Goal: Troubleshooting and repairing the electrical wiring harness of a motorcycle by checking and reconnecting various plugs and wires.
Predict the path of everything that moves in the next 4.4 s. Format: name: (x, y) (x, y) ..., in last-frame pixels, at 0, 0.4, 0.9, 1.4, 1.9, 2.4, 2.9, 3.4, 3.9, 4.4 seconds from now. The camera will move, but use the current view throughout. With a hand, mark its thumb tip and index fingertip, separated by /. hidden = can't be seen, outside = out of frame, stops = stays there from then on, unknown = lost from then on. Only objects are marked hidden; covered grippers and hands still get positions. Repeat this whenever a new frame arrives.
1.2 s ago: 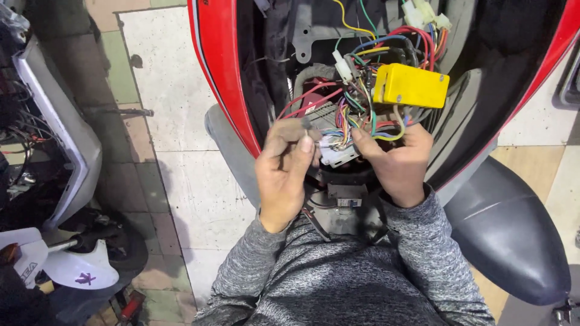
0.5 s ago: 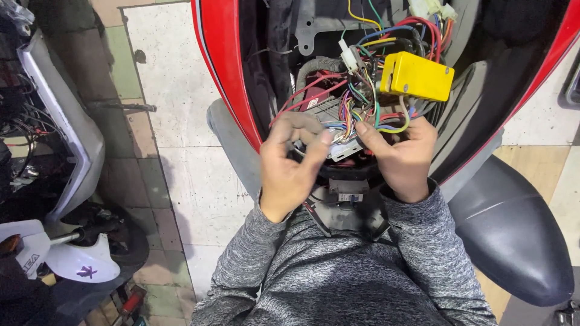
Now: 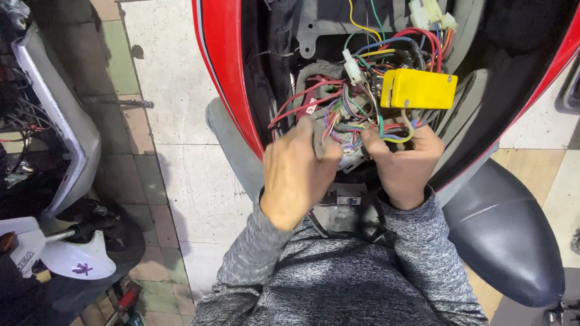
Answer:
multicolored wiring harness: (367, 113) (368, 115) (376, 107) (375, 113) (372, 111) (367, 115) (369, 109) (383, 106) (380, 105) (385, 109)
yellow junction box: (419, 90) (420, 92) (434, 78) (434, 77) (430, 77) (422, 82) (419, 81) (436, 74) stops
left hand: (328, 143)/(316, 144) (325, 163)/(309, 125) (286, 165)/(284, 138) (328, 147)/(325, 152) (332, 156)/(332, 147) (328, 125)/(320, 84) (321, 112)/(325, 114) (280, 123)/(315, 116) (335, 168)/(319, 149) (356, 108)/(361, 73)
right hand: (368, 130)/(381, 132) (371, 127)/(384, 133) (376, 121)/(388, 121) (377, 120)/(390, 117) (374, 120)/(384, 118) (366, 123)/(378, 118) (368, 126)/(380, 118) (388, 114)/(397, 112) (383, 116)/(391, 113) (377, 120)/(389, 120)

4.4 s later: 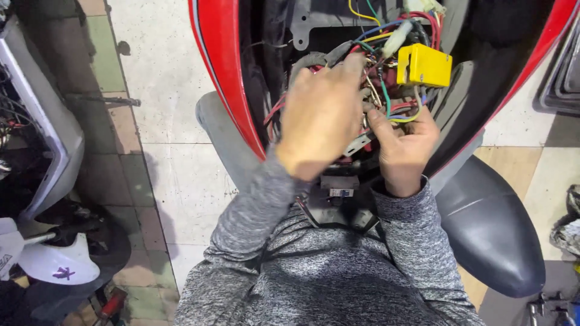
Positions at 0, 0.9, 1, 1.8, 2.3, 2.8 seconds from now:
multicolored wiring harness: (379, 98) (374, 88) (373, 87) (365, 88) stops
white plastic wire connector: (396, 40) (344, 73) (335, 67) (322, 60) stops
left hand: (352, 96)/(357, 61) (322, 111)/(339, 41) (324, 102)/(339, 48) (307, 68)/(331, 47) (308, 69)/(329, 51) (304, 62)/(332, 51)

